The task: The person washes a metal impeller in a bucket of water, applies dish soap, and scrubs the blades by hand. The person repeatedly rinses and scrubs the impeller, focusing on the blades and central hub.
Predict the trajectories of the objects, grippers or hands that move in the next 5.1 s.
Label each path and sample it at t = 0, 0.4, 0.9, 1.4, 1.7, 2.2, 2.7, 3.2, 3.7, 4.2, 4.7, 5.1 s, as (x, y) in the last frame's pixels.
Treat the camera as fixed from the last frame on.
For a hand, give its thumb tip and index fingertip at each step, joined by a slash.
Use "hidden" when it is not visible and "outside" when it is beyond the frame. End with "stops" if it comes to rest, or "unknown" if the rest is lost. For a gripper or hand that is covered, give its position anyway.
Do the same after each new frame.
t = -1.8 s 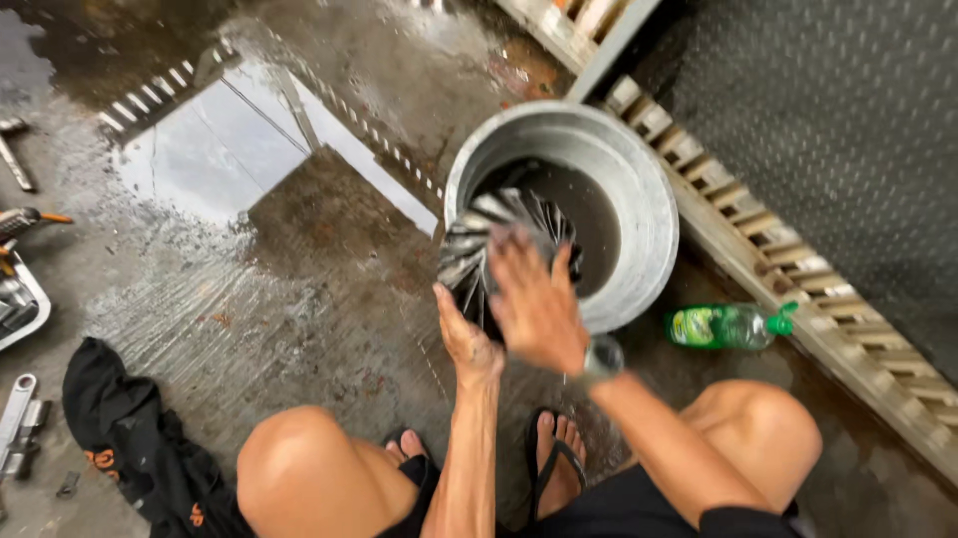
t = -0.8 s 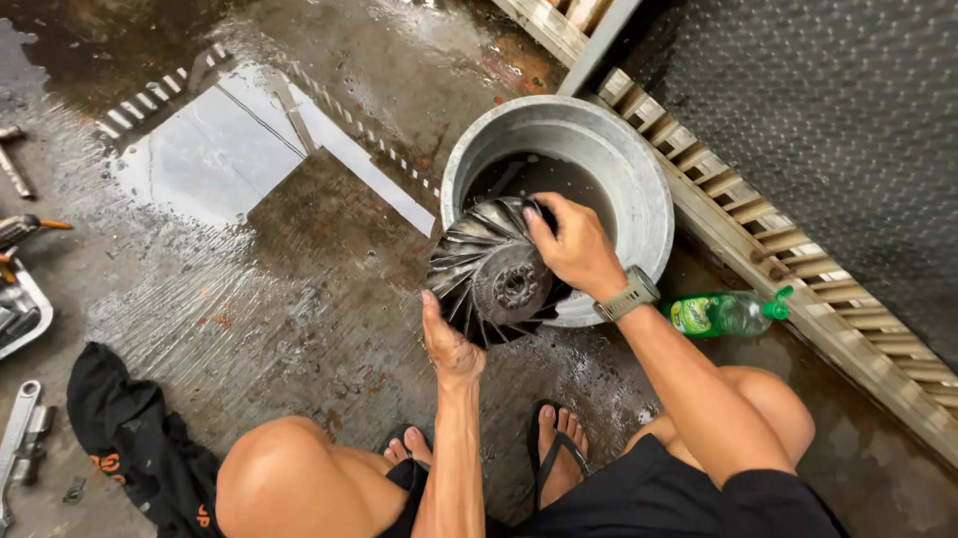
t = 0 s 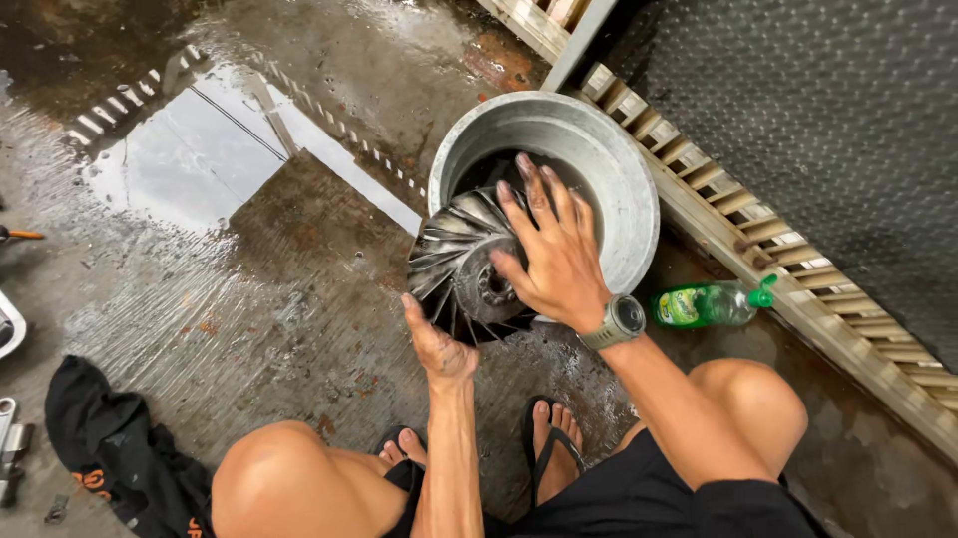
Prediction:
round metal impeller: (482, 266) (481, 266) (483, 269) (491, 268) (490, 279) (488, 272) (485, 272) (491, 262) (484, 261) (485, 264) (507, 258) (497, 276)
left hand: (410, 299)/(428, 263) (417, 299)/(429, 262) (434, 304)/(429, 276) (421, 316)/(442, 293) (426, 299)/(458, 274) (467, 311)/(421, 300) (430, 318)/(423, 296) (425, 301)/(433, 275) (414, 295)/(436, 267) (412, 303)/(431, 262) (403, 241)/(471, 228) (399, 298)/(442, 317)
right hand: (491, 250)/(498, 184) (509, 281)/(509, 219) (494, 251)/(506, 189) (477, 283)/(476, 227) (489, 279)/(495, 219) (511, 267)/(520, 210) (493, 248)/(505, 191) (451, 285)/(446, 228) (475, 281)/(481, 214) (557, 219)/(576, 184) (565, 218)/(560, 206) (560, 230)/(547, 201)

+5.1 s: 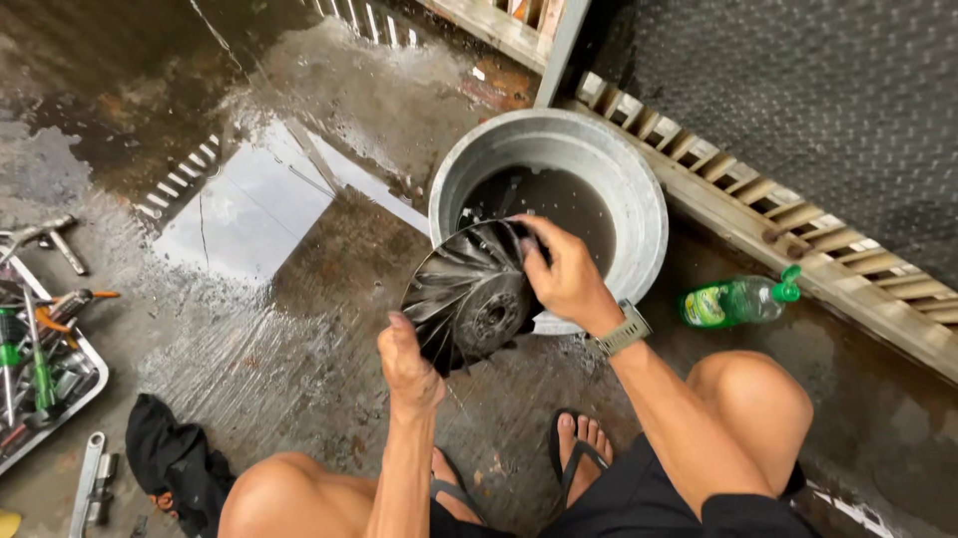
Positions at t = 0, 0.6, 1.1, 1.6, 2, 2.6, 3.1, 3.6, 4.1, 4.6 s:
round metal impeller: (474, 294) (475, 287) (468, 282) (467, 282) (467, 283) (474, 281) (470, 283) (474, 272) (462, 272) (466, 283)
left hand: (390, 323)/(433, 336) (396, 303)/(442, 290) (398, 296)/(430, 265) (393, 299)/(435, 278) (401, 301)/(436, 273) (413, 301)/(450, 307) (410, 282)/(453, 274) (423, 298)/(460, 299) (405, 272)/(461, 278) (424, 263)/(462, 284)
right hand: (524, 245)/(509, 219) (524, 232)/(513, 213) (494, 279)/(494, 213) (489, 271)/(481, 229) (496, 260)/(482, 234) (502, 223)/(487, 206) (473, 242)/(474, 188) (462, 259)/(462, 203) (460, 320)/(479, 223) (467, 298)/(479, 229)

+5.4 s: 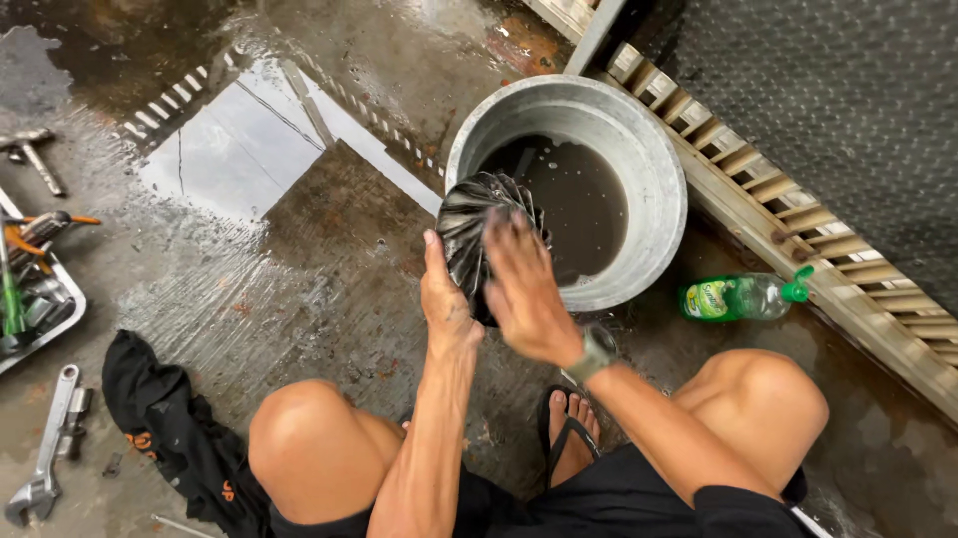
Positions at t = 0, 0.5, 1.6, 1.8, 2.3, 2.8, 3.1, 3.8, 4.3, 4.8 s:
round metal impeller: (493, 244) (476, 239) (444, 231) (442, 237) (438, 239) (441, 245) (441, 249) (437, 247) (438, 244) (481, 238)
left hand: (429, 228)/(473, 235) (414, 229)/(453, 212) (362, 228)/(400, 205) (363, 230)/(401, 208) (360, 228)/(395, 207) (365, 234)/(400, 212) (367, 241)/(402, 218) (377, 243)/(418, 240) (373, 238)/(418, 235) (428, 225)/(474, 232)
right hand: (489, 280)/(483, 224) (491, 233)/(492, 181) (495, 319)/(474, 279) (498, 320)/(473, 284) (511, 297)/(468, 283) (511, 298)/(472, 285) (512, 298)/(471, 283) (506, 330)/(469, 295) (505, 336)/(468, 300) (485, 286)/(494, 219)

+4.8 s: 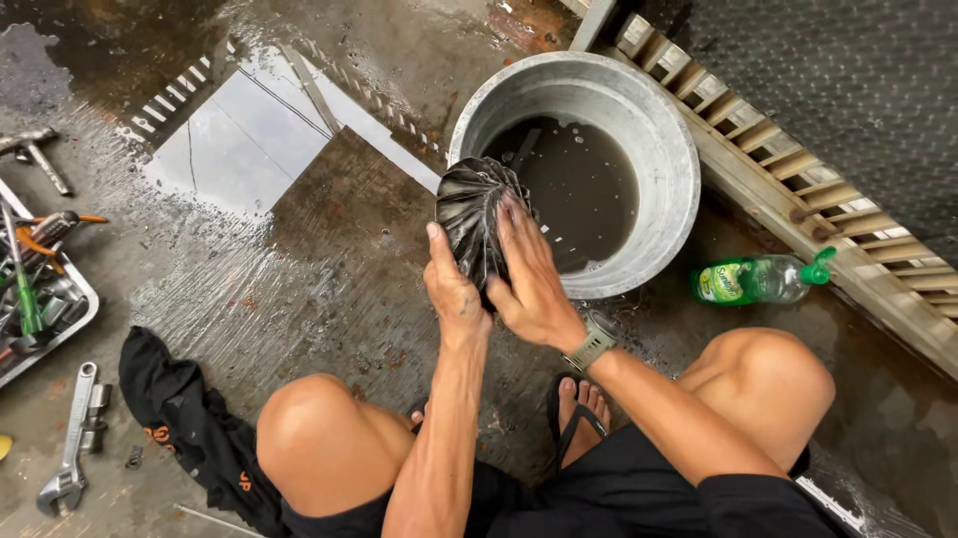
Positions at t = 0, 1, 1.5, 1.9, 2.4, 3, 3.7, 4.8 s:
round metal impeller: (484, 229) (491, 226) (526, 223) (577, 225) (606, 224) (570, 228) (578, 236) (552, 221)
green dish soap bottle: (757, 279) (757, 279) (751, 279) (743, 281) (773, 231) (739, 198) (727, 148) (736, 250)
left hand: (428, 217)/(476, 222) (428, 220)/(462, 204) (456, 216)/(493, 194) (518, 205)/(539, 195) (545, 204)/(570, 199) (512, 216)/(538, 211) (523, 219)/(548, 207) (472, 241)/(490, 228)
right hand: (490, 277)/(498, 208) (619, 220)/(604, 203) (751, 280)/(806, 265) (731, 273)/(762, 271) (758, 230)/(786, 194) (658, 218)/(635, 196) (652, 154)/(627, 133) (701, 261)/(689, 208)

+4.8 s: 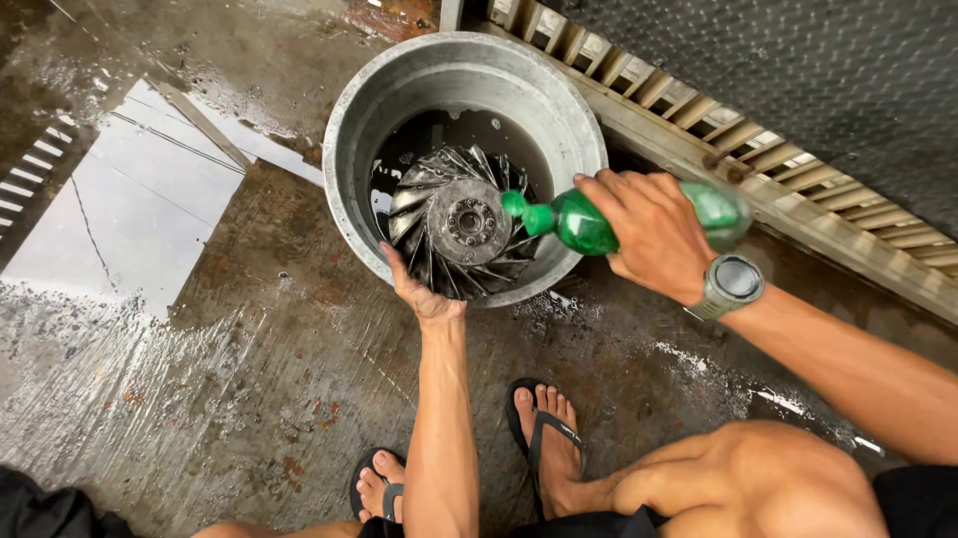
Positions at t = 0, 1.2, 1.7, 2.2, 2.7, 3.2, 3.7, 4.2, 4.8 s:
round metal impeller: (460, 223) (464, 213) (437, 210) (430, 214) (415, 213) (408, 216) (407, 219) (405, 227) (414, 165)
green dish soap bottle: (644, 217) (659, 267) stops
left hand: (375, 264)/(394, 245) (386, 241)/(416, 197) (361, 232)/(429, 212) (374, 242)/(436, 236) (352, 230)/(413, 215) (335, 244)/(379, 232) (358, 262)/(400, 242) (358, 232)/(411, 220) (258, 75)/(398, 109)
right hand: (612, 236)/(583, 182) (667, 229)/(694, 171) (495, 305)/(445, 236) (456, 315)/(441, 246) (423, 327)/(417, 259) (418, 337)/(413, 276) (422, 317)/(411, 256) (468, 315)/(423, 231) (467, 256)/(424, 232)

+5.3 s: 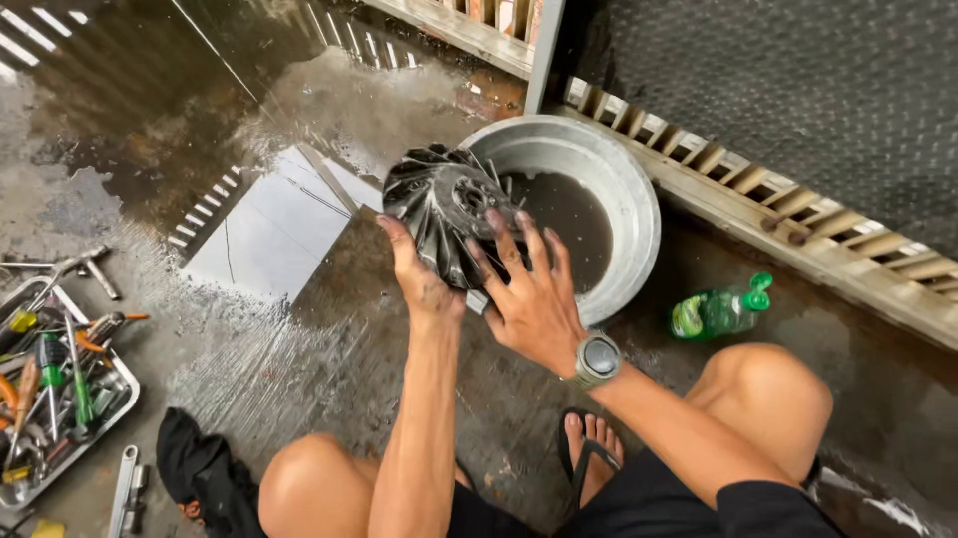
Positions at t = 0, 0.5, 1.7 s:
round metal impeller: (451, 214) (457, 218) (438, 238)
left hand: (377, 202)/(437, 184) (388, 208)/(438, 197) (364, 233)/(404, 203)
right hand: (489, 291)/(465, 241) (507, 297)/(468, 246) (530, 291)/(463, 270)

